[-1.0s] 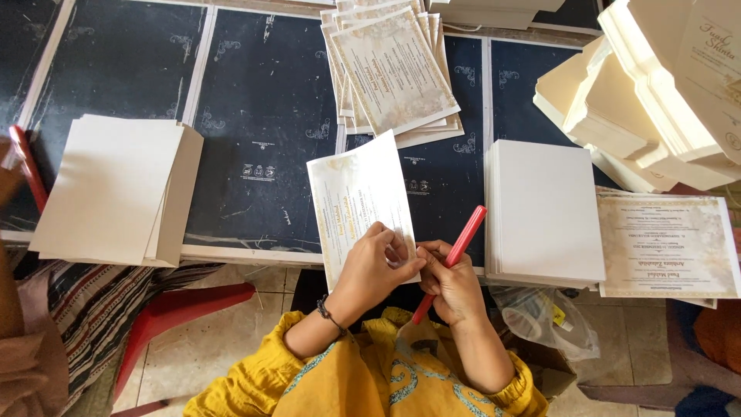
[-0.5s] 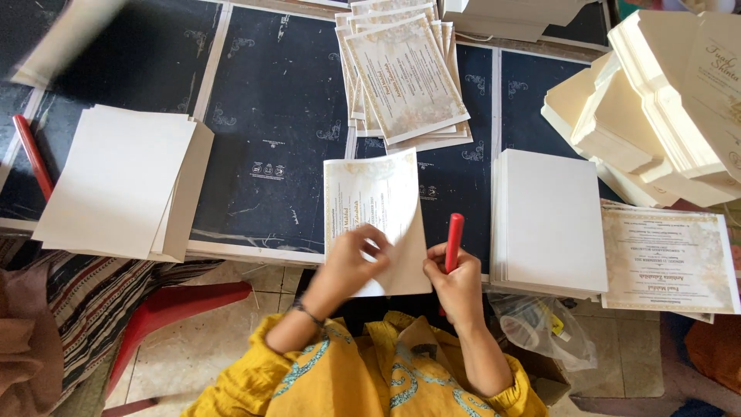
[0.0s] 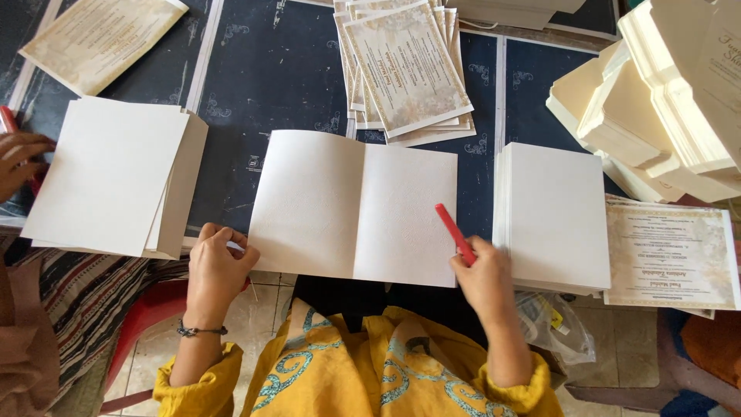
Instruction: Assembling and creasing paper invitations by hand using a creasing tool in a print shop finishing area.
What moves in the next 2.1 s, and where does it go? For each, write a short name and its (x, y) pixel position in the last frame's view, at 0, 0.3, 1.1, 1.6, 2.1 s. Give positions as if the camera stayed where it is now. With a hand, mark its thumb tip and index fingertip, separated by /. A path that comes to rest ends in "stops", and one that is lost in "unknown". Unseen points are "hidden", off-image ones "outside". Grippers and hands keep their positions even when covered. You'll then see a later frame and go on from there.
red creasing tool: (463, 248) (616, 231) (657, 246) (493, 245) (477, 245)
white paper insert: (558, 217) (556, 216) (591, 201) (419, 205) (410, 208)
left hand: (250, 252)/(244, 252) (235, 238)/(236, 238) (312, 231)/(310, 222) (355, 252)/(359, 233) (350, 258)/(351, 239)
right hand: (453, 260)/(457, 254) (574, 235)/(623, 237) (615, 236)/(648, 247) (459, 239)/(476, 226) (447, 240)/(462, 229)

